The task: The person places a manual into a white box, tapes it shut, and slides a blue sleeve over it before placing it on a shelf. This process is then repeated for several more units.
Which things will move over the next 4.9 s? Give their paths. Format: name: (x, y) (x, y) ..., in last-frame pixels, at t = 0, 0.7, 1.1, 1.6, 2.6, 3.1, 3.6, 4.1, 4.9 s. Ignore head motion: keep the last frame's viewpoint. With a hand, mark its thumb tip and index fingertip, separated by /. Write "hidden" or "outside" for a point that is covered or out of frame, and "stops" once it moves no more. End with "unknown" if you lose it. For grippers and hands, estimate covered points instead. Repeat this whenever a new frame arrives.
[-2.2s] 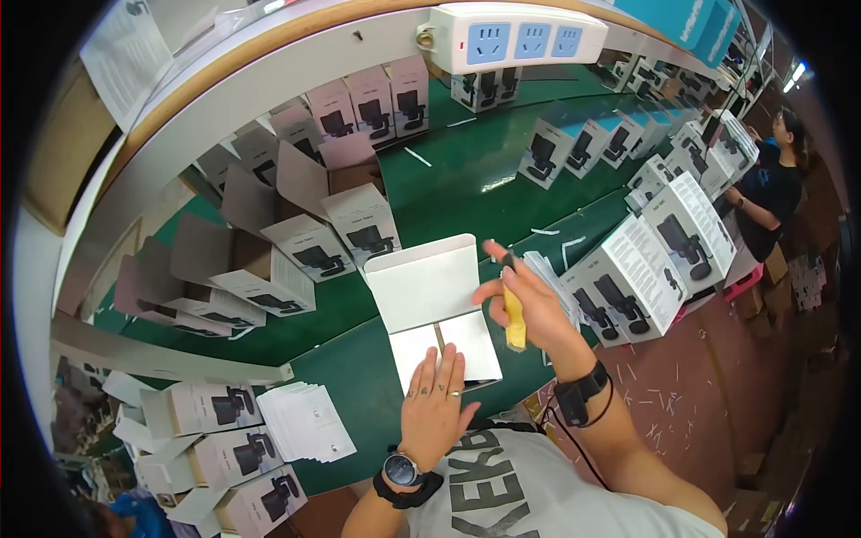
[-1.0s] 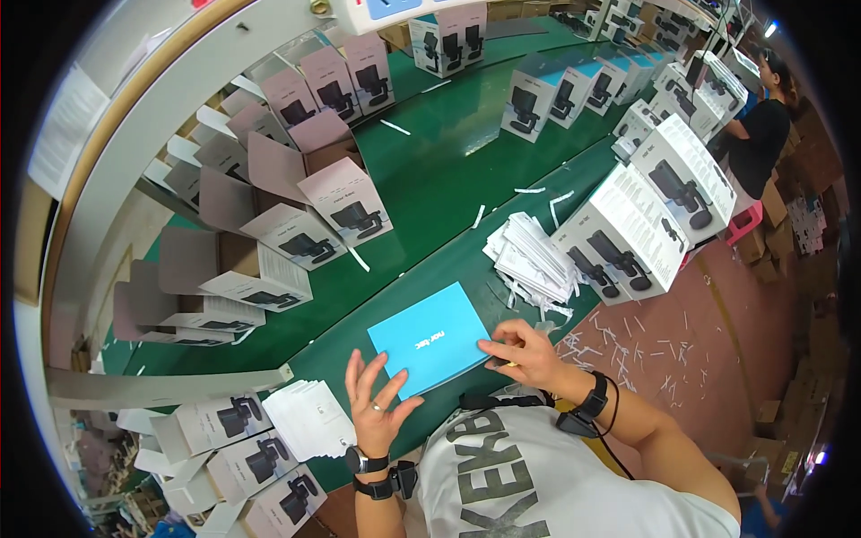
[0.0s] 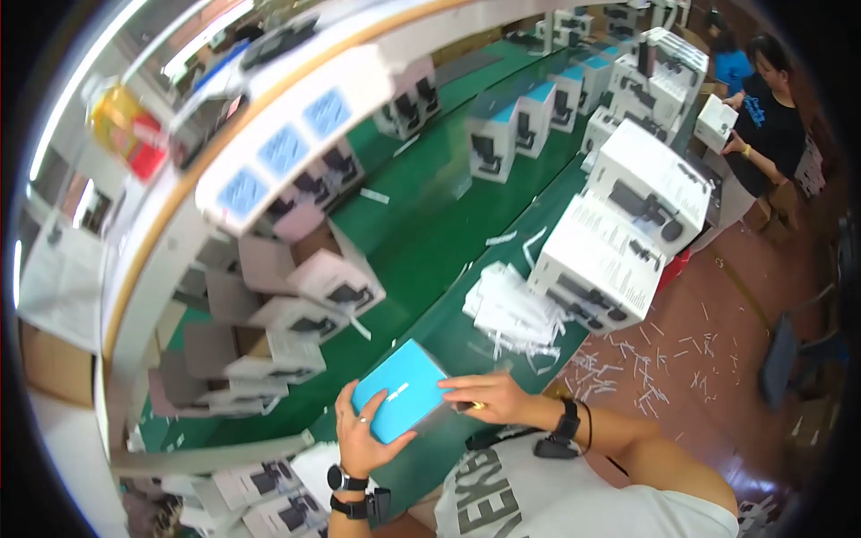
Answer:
white product box with blue lid: (402, 393) (476, 148) (467, 156) stops
white product box with blue lid: (334, 273) (334, 273) (341, 282) (414, 374) (437, 376) (426, 384) stops
yellow-handled knife: (468, 405) (567, 382) (527, 372) hidden hidden (485, 373) (453, 352) (460, 352) (422, 386)
white folded paper manual: hidden hidden hidden (305, 477) (325, 473) hidden hidden hidden hidden
left hand: (414, 433)/(386, 391) (454, 173)/(441, 160) (322, 303)/(320, 286) (355, 428)/(353, 410) (326, 483)/(289, 443) (404, 419)/(356, 396) (461, 411)/(426, 372) (461, 413)/(426, 373) (457, 425)/(434, 395)
right hand: (467, 404)/(452, 395) (556, 385)/(547, 379) (519, 378)/(507, 372) (444, 373)/(450, 334) (458, 384)/(461, 351) (467, 385)/(462, 348) (456, 357)/(457, 347) (455, 355)/(455, 346) (422, 393)/(418, 384)

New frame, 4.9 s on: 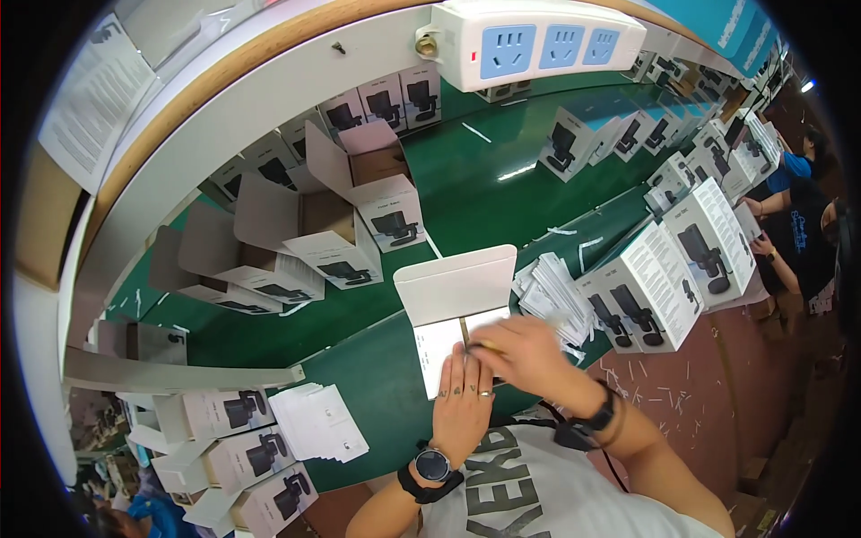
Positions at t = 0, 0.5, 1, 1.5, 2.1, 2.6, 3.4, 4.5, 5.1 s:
white product box with blue lid: (461, 343) (459, 339) (452, 337) (453, 339) (444, 350) (455, 349) (461, 349) (464, 343) (561, 172)
yellow-handled knife: (484, 346) (426, 343) (422, 339) (424, 364) (551, 310) (539, 314) (523, 386) (525, 383) (592, 394)
left hand: (490, 394)/(482, 358) (488, 400)/(481, 367) (486, 402)/(479, 369) (480, 402)/(475, 374) (471, 403)/(465, 359) (487, 406)/(472, 363) (438, 403)/(432, 383) (479, 389)/(474, 341) (560, 180)/(545, 143)
right hand: (482, 353)/(481, 343) (430, 346)/(431, 339) (429, 344)/(426, 334) (421, 364)/(414, 351) (536, 317)/(524, 298) (529, 281)/(504, 278) (502, 382)/(503, 358) (510, 378)/(507, 362) (580, 394)/(573, 385)

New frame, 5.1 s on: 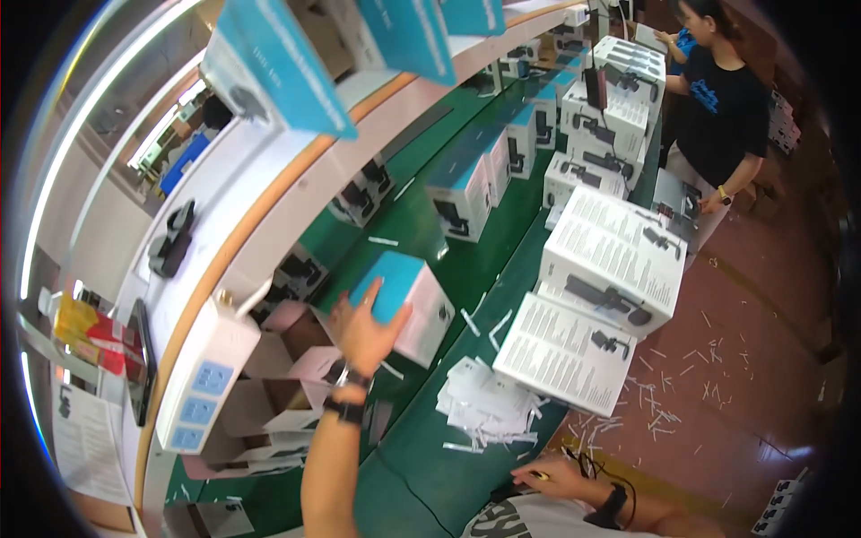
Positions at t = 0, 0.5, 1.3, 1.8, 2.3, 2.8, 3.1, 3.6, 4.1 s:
white product box with blue lid: (406, 307) (418, 233) stops
white product box with blue lid: (318, 352) (318, 352) (444, 473) (429, 489) (384, 521) (384, 521) (384, 521) (377, 513) (382, 512)
yellow-handled knife: (537, 475) (555, 466) hidden hidden outside (465, 490) (455, 485) (417, 495) (411, 468)
left hand: (406, 318)/(378, 289) (377, 315)/(357, 286) outside outside outside outside outside (432, 517)/(391, 499) (433, 518)/(396, 500)
right hand: (522, 480)/(514, 475) (539, 470)/(533, 463) (457, 490)/(438, 469) (464, 502)/(449, 471) outside (454, 499)/(442, 486) (440, 501)/(434, 484) (412, 509)/(405, 488) (404, 476)/(405, 471)

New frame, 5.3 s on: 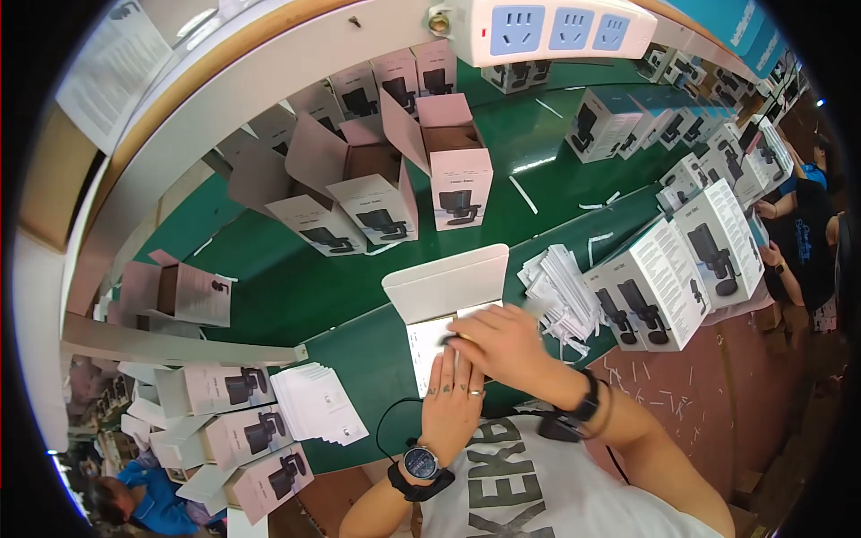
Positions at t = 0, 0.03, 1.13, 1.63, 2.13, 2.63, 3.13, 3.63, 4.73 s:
white product box with blue lid: (455, 343) (454, 343) (455, 342) (464, 351) (465, 352) (470, 348) (363, 314) (244, 272) (236, 263)
white product box with blue lid: (459, 179) (459, 179) (459, 179) (459, 179) (459, 179) (459, 179) (459, 179) (478, 175) (415, 320)
yellow-handled knife: (451, 338) (439, 334) (543, 305) (532, 370) (519, 385) (518, 383) (567, 291) (531, 160) (497, 383)
white folded paper manual: hidden hidden hidden hidden hidden hidden hidden (318, 411) (283, 391)
left hand: (481, 391)/(476, 357) (480, 392)/(476, 359) (474, 402)/(477, 355) (444, 403)/(426, 375) (443, 407)/(436, 380) (479, 390)/(476, 340) (347, 342)/(313, 301) (239, 264)/(226, 259) (296, 405)/(206, 364)
right hand: (471, 348)/(472, 333) (455, 341)/(456, 329) (513, 301)/(508, 267) (509, 384)/(502, 357) (511, 388)/(503, 365) (507, 383)/(500, 368) (546, 287)/(545, 284) (512, 160)/(516, 144) (484, 395)/(470, 384)

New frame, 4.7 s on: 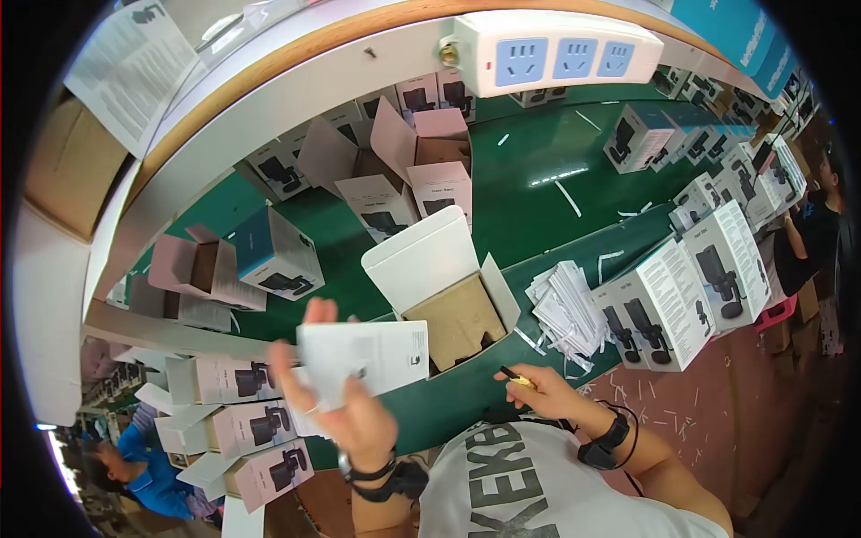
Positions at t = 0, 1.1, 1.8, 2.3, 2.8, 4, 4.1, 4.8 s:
white product box with blue lid: (451, 317) (450, 339) (449, 345) (447, 348) (438, 349) (417, 355) (412, 361) (409, 364)
yellow-handled knife: (519, 379) (496, 323) (511, 326) (562, 351) (399, 336) (489, 342) (500, 355) (479, 401)
left hand: (352, 379)/(273, 338) (465, 380)/(453, 331) (479, 385)/(462, 339) (474, 390)/(462, 350) (469, 403)/(462, 369) (435, 410)/(429, 368) (425, 414)/(409, 373) (395, 412)/(382, 396)
right hand: (506, 389)/(494, 379) (496, 335)/(500, 313) (501, 333)/(504, 323) (555, 368)/(554, 355) (407, 341)/(408, 334) (464, 306)/(451, 282) (467, 357)/(457, 325) (469, 395)/(452, 377)

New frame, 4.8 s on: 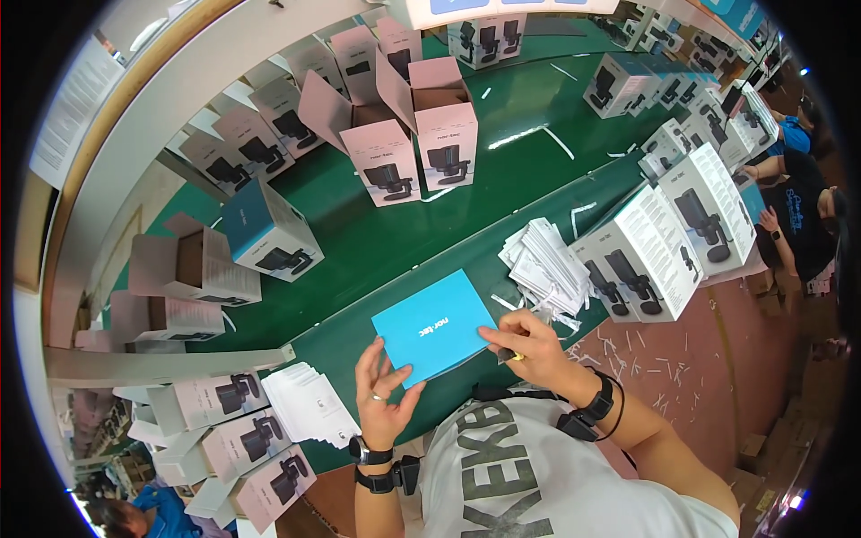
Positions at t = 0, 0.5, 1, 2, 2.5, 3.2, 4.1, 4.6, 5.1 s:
white product box with blue lid: (435, 328) (429, 333) (432, 319) (329, 218) (325, 234) (333, 201) stops
white product box with blue lid: (445, 139) (445, 139) (445, 139) (461, 138) (437, 213) (400, 321) (400, 321) (412, 330) (416, 332)
yellow-handled knife: (510, 355) (495, 366) (492, 347) (508, 125) (486, 203) (505, 311) (497, 320) (458, 290) (457, 321)
white folded paper manual: hidden hidden hidden hidden (302, 435) (318, 419) hidden hidden hidden
left hand: (422, 385)/(408, 371) (473, 366)/(461, 320) (445, 365)/(418, 305) (322, 206)/(293, 190) (345, 275)/(315, 256) (313, 413)/(296, 415) (398, 385)/(333, 340) (465, 363)/(429, 315) (471, 364)/(432, 321)
right hand: (496, 352)/(481, 334) (486, 361)/(475, 349) (469, 351)/(463, 332) (490, 124)/(494, 113) (469, 206)/(480, 211) (471, 328)/(482, 294) (472, 332)/(472, 298) (462, 297)/(463, 282) (461, 314)/(468, 309)

